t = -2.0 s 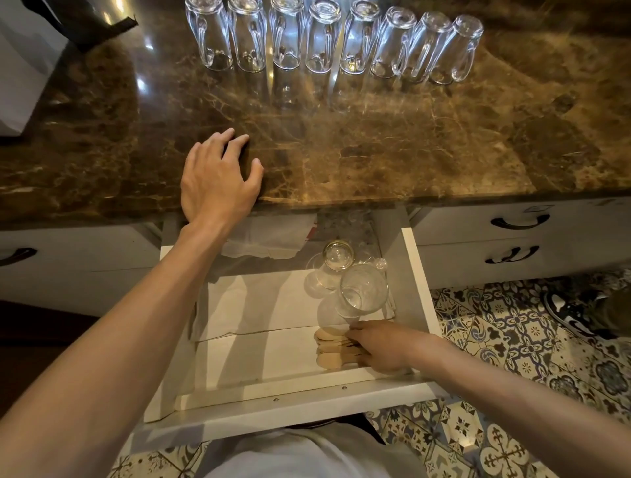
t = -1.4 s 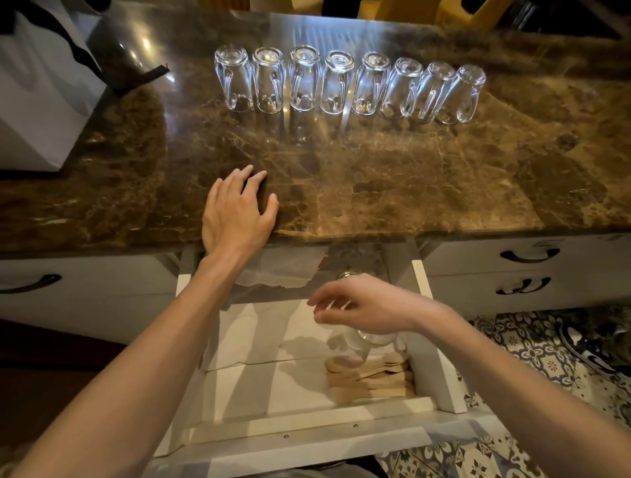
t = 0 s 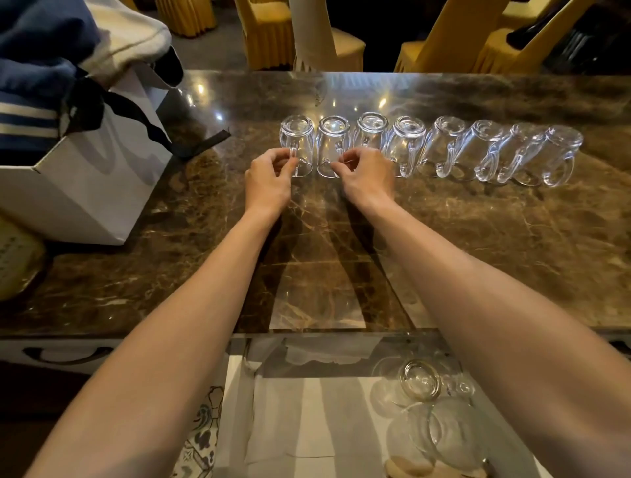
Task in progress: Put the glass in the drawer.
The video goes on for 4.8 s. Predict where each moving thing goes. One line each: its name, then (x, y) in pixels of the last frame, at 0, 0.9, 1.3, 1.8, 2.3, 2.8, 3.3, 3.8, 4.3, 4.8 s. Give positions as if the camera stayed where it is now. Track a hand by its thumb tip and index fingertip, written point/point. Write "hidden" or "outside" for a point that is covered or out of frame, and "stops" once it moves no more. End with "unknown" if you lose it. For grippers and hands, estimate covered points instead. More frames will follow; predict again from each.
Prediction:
small glass mug: (298, 144) (295, 153) (293, 155) (299, 167) (296, 228) (290, 332) (293, 415) (299, 409) (282, 382) (272, 358)
small glass mug: (333, 145) (332, 150) (335, 149) (351, 167) (356, 225) (353, 311) (351, 397) (341, 398) (322, 373) (304, 366)
left hand: (297, 158)/(291, 150) (298, 173)/(295, 158) (299, 178)/(290, 158) (304, 206)/(293, 176) (302, 285)/(292, 243) (297, 407)/(289, 359) outside/(299, 452) (315, 465)/(303, 442) (296, 420)/(289, 409) (280, 393)/(275, 378)
right hand: (333, 158)/(340, 158) (329, 166)/(332, 167) (331, 171)/(333, 173) (346, 199)/(350, 190) (356, 272)/(358, 256) (356, 375)/(355, 354) (347, 471)/(350, 460) (333, 456)/(340, 457) (313, 421)/(317, 426) (299, 408)/(302, 411)

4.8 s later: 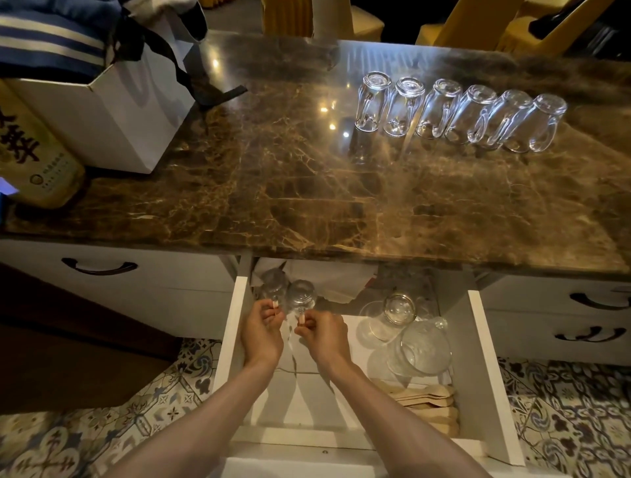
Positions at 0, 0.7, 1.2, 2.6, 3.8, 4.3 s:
left hand: (279, 314)/(275, 303) (277, 309)/(275, 300) (304, 307)/(293, 288) (366, 121)/(367, 114) (371, 111)/(368, 102) (371, 113)/(369, 103)
right hand: (294, 328)/(297, 331) (289, 326)/(291, 327) (306, 324)/(315, 310) (400, 123)/(407, 117) (396, 122)/(400, 120) (397, 121)/(400, 119)

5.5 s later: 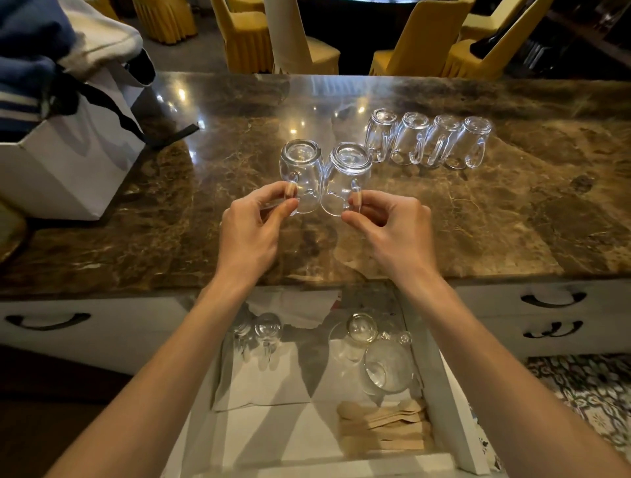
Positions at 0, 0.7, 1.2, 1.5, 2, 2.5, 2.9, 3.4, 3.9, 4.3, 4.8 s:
small glass mug: (301, 175) (278, 288) (285, 341) (296, 342) (299, 326) stops
small glass mug: (346, 178) (326, 296) (325, 345) (329, 343) (329, 320) (330, 315) stops
left hand: (296, 201)/(295, 187) (271, 335)/(277, 307) (281, 378)/(284, 373) (293, 370)/(293, 365) (301, 353)/(300, 348) (303, 357)/(300, 353) (305, 353)/(302, 350) (307, 353)/(302, 335) (350, 276)/(358, 266) (382, 206)/(389, 197) (387, 166)/(388, 160)
right hand: (339, 215)/(341, 199) (321, 347)/(323, 318) (319, 390)/(321, 388) (321, 376)/(325, 372) (322, 344)/(321, 340) (327, 345)/(326, 339) (328, 344)/(325, 336) (314, 360)/(329, 338) (375, 294)/(370, 284) (409, 232)/(409, 225) (422, 166)/(425, 158)

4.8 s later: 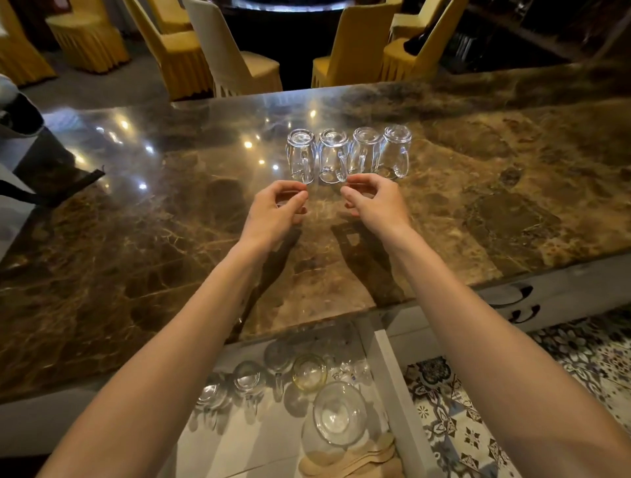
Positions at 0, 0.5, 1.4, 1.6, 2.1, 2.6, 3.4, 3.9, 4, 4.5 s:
small glass mug: (301, 156) (301, 156) (294, 162) (287, 165) (247, 206) (183, 257) (135, 415) (160, 444) (165, 445) (174, 444)
small glass mug: (332, 156) (332, 156) (329, 162) (323, 164) (291, 198) (239, 245) (191, 391) (210, 426) (213, 429) (219, 430)
left hand: (305, 193)/(306, 187) (313, 173)/(304, 165) (304, 176)/(296, 169) (295, 181)/(288, 173) (250, 233)/(244, 215) (182, 303)/(176, 284) (138, 477)/(133, 453) outside outside (188, 476)/outside
right hand: (342, 187)/(345, 178) (337, 169)/(343, 158) (333, 174)/(331, 174) (328, 178)/(325, 178) (298, 220)/(297, 211) (245, 285)/(243, 272) (200, 440)/(198, 433) outside outside outside/(221, 470)

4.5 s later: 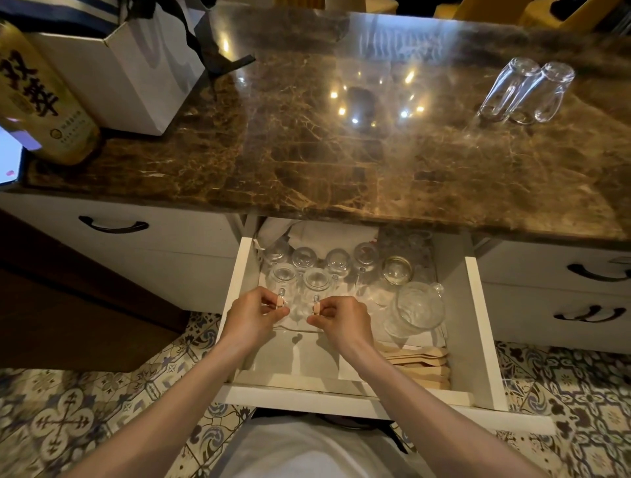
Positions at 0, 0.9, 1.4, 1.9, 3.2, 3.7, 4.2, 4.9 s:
left hand: (290, 306)/(282, 303) (285, 306)/(279, 303) (285, 311)/(283, 305) (295, 308)/(281, 296) (538, 97)/(531, 92) (518, 100)/(505, 89) (517, 98)/(510, 89) (509, 100)/(501, 93)
right hand: (308, 317)/(312, 313) (310, 321)/(312, 311) (304, 318)/(309, 311) (315, 324)/(323, 307) (571, 123)/(577, 115) (558, 105)/(563, 103) (543, 105)/(547, 102) (548, 107)/(547, 107)

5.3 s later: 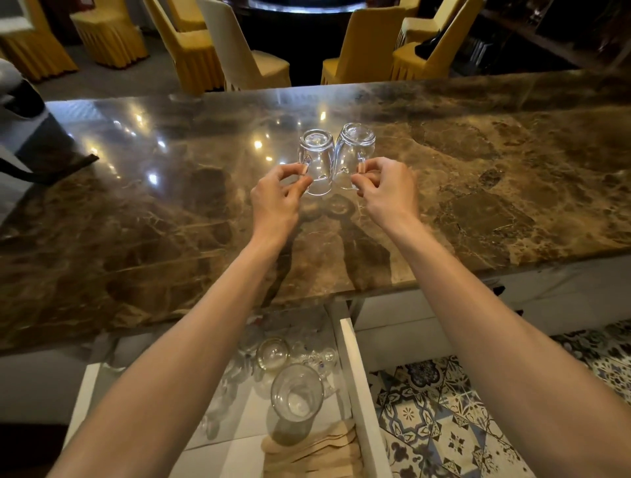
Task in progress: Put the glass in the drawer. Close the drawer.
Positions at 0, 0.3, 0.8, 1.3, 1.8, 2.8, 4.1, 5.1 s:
small glass mug: (317, 162) (280, 179) (208, 235) (152, 333) (160, 398) (202, 412) (216, 399) (157, 471)
small glass mug: (354, 155) (325, 171) (268, 218) (220, 306) (218, 378) (253, 405) (261, 398) (194, 477)
left hand: (309, 177)/(303, 168) (273, 197)/(266, 185) (201, 255)/(195, 238) (155, 348)/(152, 330) (170, 419)/(168, 409) (218, 441)/(209, 431) (225, 429)/(222, 423) (165, 280)/(153, 252)
right hand: (350, 175)/(352, 175) (323, 195)/(325, 193) (267, 250)/(269, 242) (222, 335)/(224, 335) (212, 416)/(220, 405) (251, 437)/(247, 438) (239, 442)/(247, 427) outside

